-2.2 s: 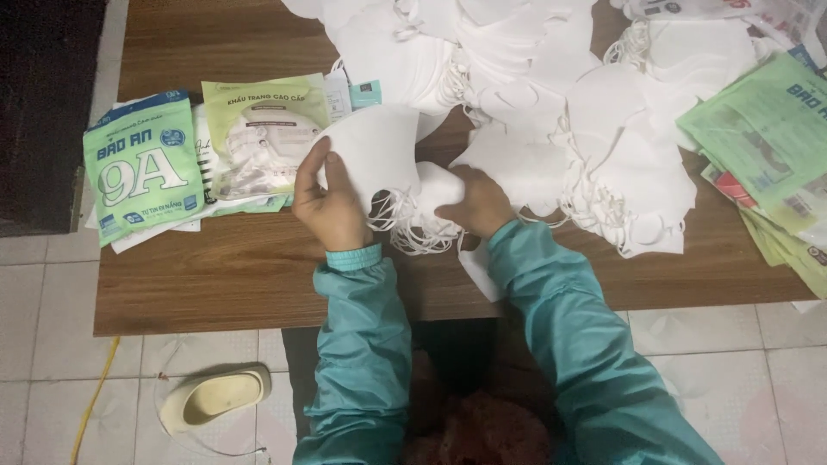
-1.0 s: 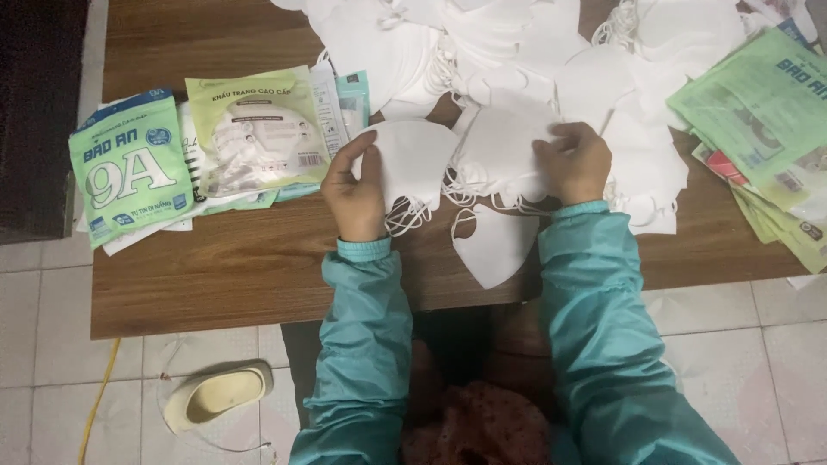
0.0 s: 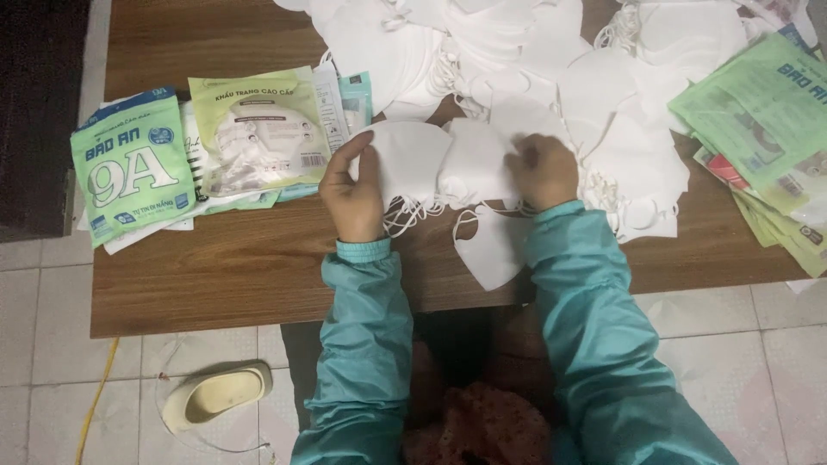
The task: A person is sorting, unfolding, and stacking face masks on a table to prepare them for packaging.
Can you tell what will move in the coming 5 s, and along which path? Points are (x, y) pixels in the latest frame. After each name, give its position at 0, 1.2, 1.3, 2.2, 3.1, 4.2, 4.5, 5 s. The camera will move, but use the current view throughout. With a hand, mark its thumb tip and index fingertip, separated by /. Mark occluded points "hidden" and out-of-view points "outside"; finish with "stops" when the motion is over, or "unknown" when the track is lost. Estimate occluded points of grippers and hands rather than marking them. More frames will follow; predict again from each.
stack of white face masks: (407, 164) (388, 157) (389, 156) (439, 184) (386, 157) (436, 174) (442, 178) (427, 171)
bunch of white face masks: (478, 161) (461, 165) (459, 165) hidden (461, 158) hidden hidden (517, 147)
left hand: (370, 148)/(370, 132) (346, 146)/(344, 132) (349, 148)/(345, 130) (417, 153)/(413, 143) (342, 144)/(338, 132) (395, 150)/(398, 144) (409, 153)/(414, 149) (384, 149)/(389, 142)
right hand: (511, 159)/(522, 149) (487, 177)/(514, 144) (489, 176)/(510, 145) (475, 174)/(473, 169) (495, 163)/(510, 149) (504, 152)/(502, 144) (488, 157)/(486, 151) (536, 153)/(566, 121)

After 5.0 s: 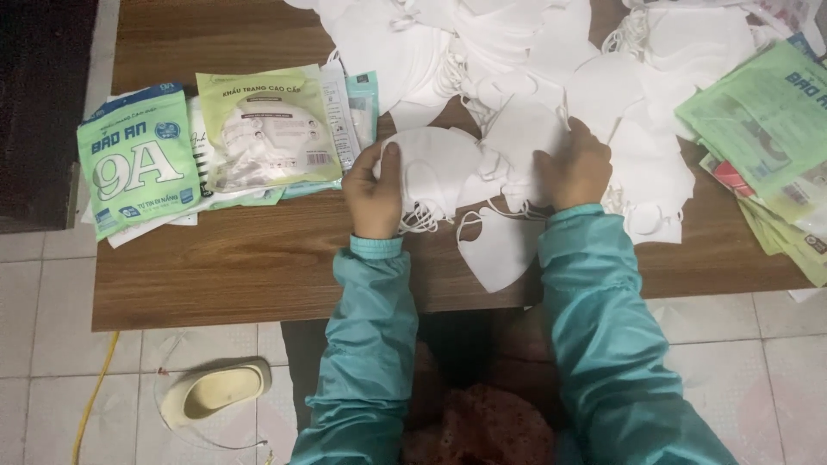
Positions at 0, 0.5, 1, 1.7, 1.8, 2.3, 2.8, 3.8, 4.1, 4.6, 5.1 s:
stack of white face masks: (433, 171) (434, 170) (443, 175) (433, 172) (432, 172) (436, 174) (431, 175) (386, 160) (412, 169) (440, 181) (443, 180)
bunch of white face masks: (523, 149) (529, 180) (529, 180) (521, 147) (521, 147) (528, 178) (528, 178) (457, 165) (516, 147) stops
white folded face mask: hidden (526, 122) (453, 165) hidden hidden hidden hidden hidden hidden hidden hidden
white folded face mask: hidden hidden hidden hidden hidden (510, 130) (489, 158) hidden hidden hidden hidden
left hand: (391, 147)/(395, 141) (393, 147)/(398, 142) (405, 148)/(410, 144) (398, 151)/(397, 144) (398, 153)/(395, 142) (397, 154)/(405, 142) (387, 143)/(399, 144) (339, 142)/(337, 135) (372, 143)/(372, 138) (421, 149)/(419, 145) (420, 151)/(424, 147)
right hand: (542, 155)/(572, 123) (573, 124)/(576, 119) (493, 154)/(493, 146) (542, 157)/(572, 123) (540, 156)/(566, 122) (556, 129)/(556, 123) (508, 149)/(504, 140) (481, 170)/(490, 152) (553, 142)/(565, 126) (574, 140)/(574, 128) (550, 153)/(559, 140)

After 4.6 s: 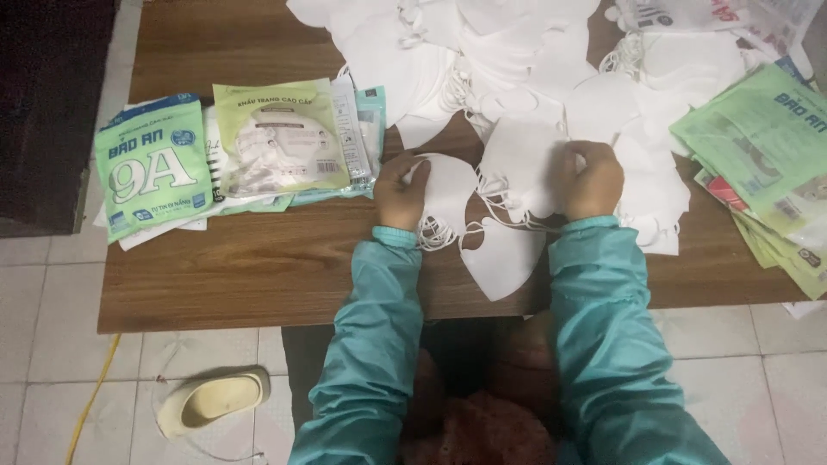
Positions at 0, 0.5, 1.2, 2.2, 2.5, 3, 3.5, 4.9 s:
stack of white face masks: (443, 191) (446, 190) (425, 185) (426, 184) (435, 193) (427, 180) (404, 191) (430, 184)
bunch of white face masks: (521, 165) (523, 169) (492, 168) stops
white folded face mask: hidden hidden (503, 170) (458, 185) (452, 189) (451, 178) (465, 187) (469, 215)
left hand: (426, 160)/(423, 156) (425, 161)/(428, 158) (396, 160)/(400, 155) (390, 164)/(403, 159) (406, 163)/(419, 165) (381, 159)/(394, 156) (450, 182)/(454, 177) (399, 169)/(407, 156)
right hand: (573, 155)/(573, 143) (549, 167)/(558, 154) (548, 166)/(551, 151) (506, 178)/(502, 167) (497, 182)/(491, 176) (504, 177)/(500, 169) (484, 181)/(472, 178) (502, 198)/(501, 199)

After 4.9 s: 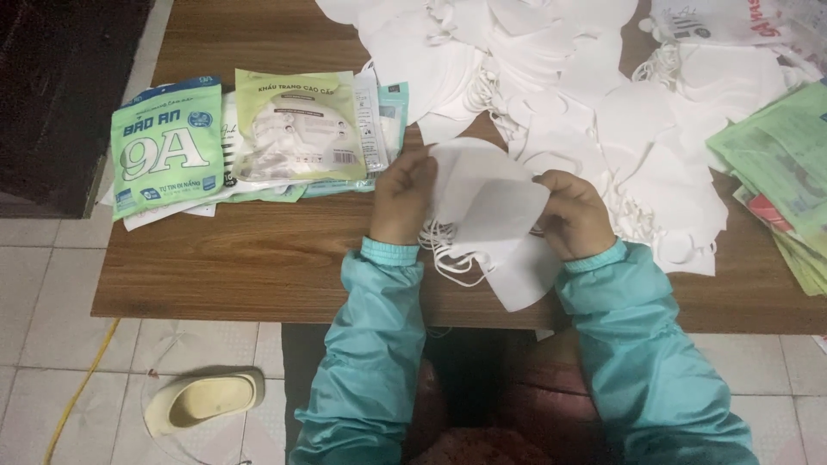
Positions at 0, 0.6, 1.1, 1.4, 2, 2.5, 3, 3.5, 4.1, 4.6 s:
stack of white face masks: (459, 181) (468, 200) (471, 197) (471, 197) (481, 200) (477, 189) (437, 163) stops
white folded face mask: (522, 275) (522, 275) (522, 275) (522, 275) (522, 275) (522, 275) (514, 271) (516, 249) (524, 191) (526, 160)
white folded face mask: (499, 217) (486, 191) (482, 218) (483, 217) (488, 196) hidden hidden hidden hidden hidden
left hand: (427, 163)/(435, 150) (444, 166)/(458, 164) (446, 162)/(464, 169) (442, 161)/(461, 172) (446, 162)/(461, 168) (451, 166)/(451, 154) (403, 144)/(408, 131) (394, 142)/(399, 130) (396, 142)/(400, 131) (400, 145)/(405, 133)
right hand: (536, 200)/(535, 201) (534, 198)/(520, 193) (531, 206)/(515, 200) (528, 208)/(514, 202) (537, 194)/(524, 193) (544, 186)/(536, 180) (496, 247)/(495, 217) (525, 222)/(518, 204) (551, 183)/(551, 147) (550, 171)/(555, 173)

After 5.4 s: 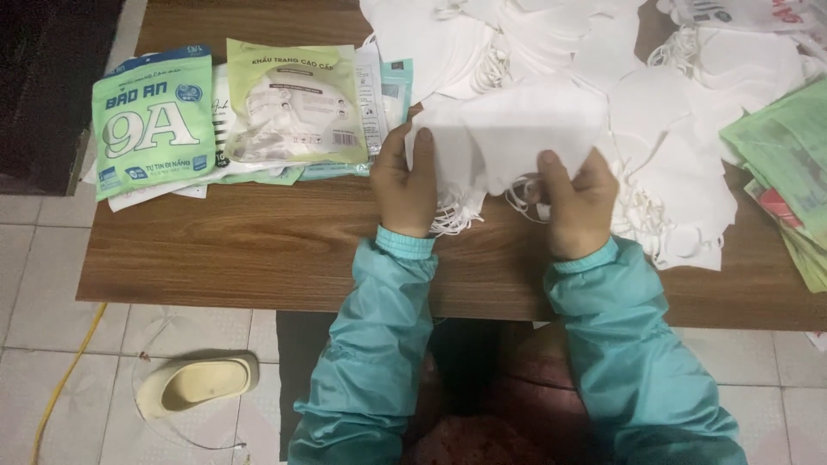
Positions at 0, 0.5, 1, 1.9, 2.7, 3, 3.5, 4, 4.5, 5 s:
stack of white face masks: (447, 152) (470, 160) (448, 143) (403, 118) (450, 143) (462, 149) (472, 165) (478, 158) (465, 157) (479, 161)
bunch of white face masks: (570, 147) (570, 147) (570, 147) (508, 165) (584, 179) stops
white folded face mask: hidden hidden hidden hidden (548, 142) (498, 165) (494, 170) (641, 104) (523, 160) (510, 162)
left hand: (418, 127)/(423, 115) (448, 140)/(444, 110) (404, 128)/(395, 91) (348, 123)/(347, 95) (423, 130)/(425, 113) (438, 128)/(447, 119) (460, 145)/(456, 133) (452, 147)/(448, 121) (457, 153)/(448, 132) (461, 160)/(422, 90)
right hand: (548, 154)/(552, 152) (499, 186)/(496, 156) (460, 194)/(467, 147) (522, 183)/(539, 142) (598, 128)/(604, 120) (541, 144)/(541, 138) (532, 155)/(532, 148) (671, 123)/(674, 111) (573, 138)/(573, 132) (552, 143)/(550, 140)

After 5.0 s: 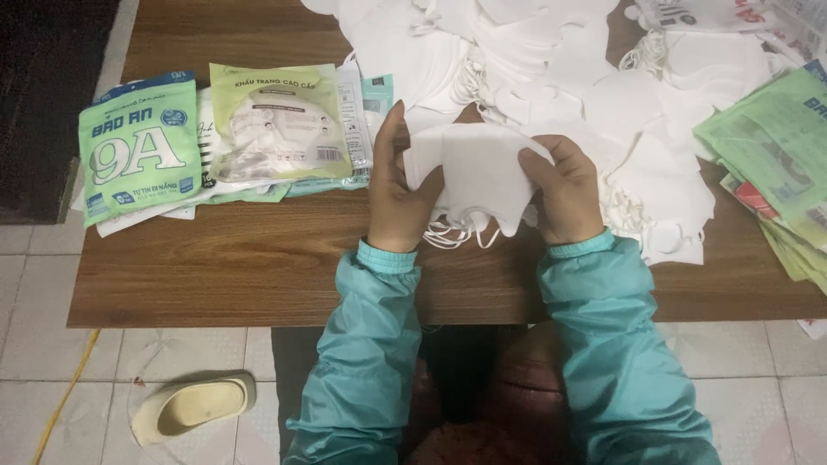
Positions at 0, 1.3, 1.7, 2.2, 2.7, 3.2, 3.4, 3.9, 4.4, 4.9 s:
stack of white face masks: (459, 171) (439, 154) (437, 156) (437, 155) (424, 152) (457, 186) (467, 183) (470, 178) (467, 187) (438, 167)
bunch of white face masks: (543, 188) (543, 188) (543, 188) (531, 169) (552, 141) stops
white folded face mask: hidden hidden hidden hidden (541, 146) (490, 181) (482, 180) (491, 173) (474, 183) hidden
left hand: (441, 171)/(397, 105) (409, 155)/(419, 133) (411, 155)/(420, 133) (412, 156)/(422, 135) (408, 154)/(415, 136) (447, 156)/(458, 154) (439, 160)/(451, 155) (436, 157)/(444, 154) (452, 162)/(454, 158) (411, 151)/(398, 113)
right hand: (529, 150)/(528, 147) (559, 172)/(598, 136) (555, 174)/(594, 143) (562, 166)/(588, 145) (560, 151)/(570, 139) (509, 172)/(513, 156) (503, 175)/(506, 162) (514, 168)/(527, 150) (482, 186)/(491, 167) (539, 176)/(582, 129)

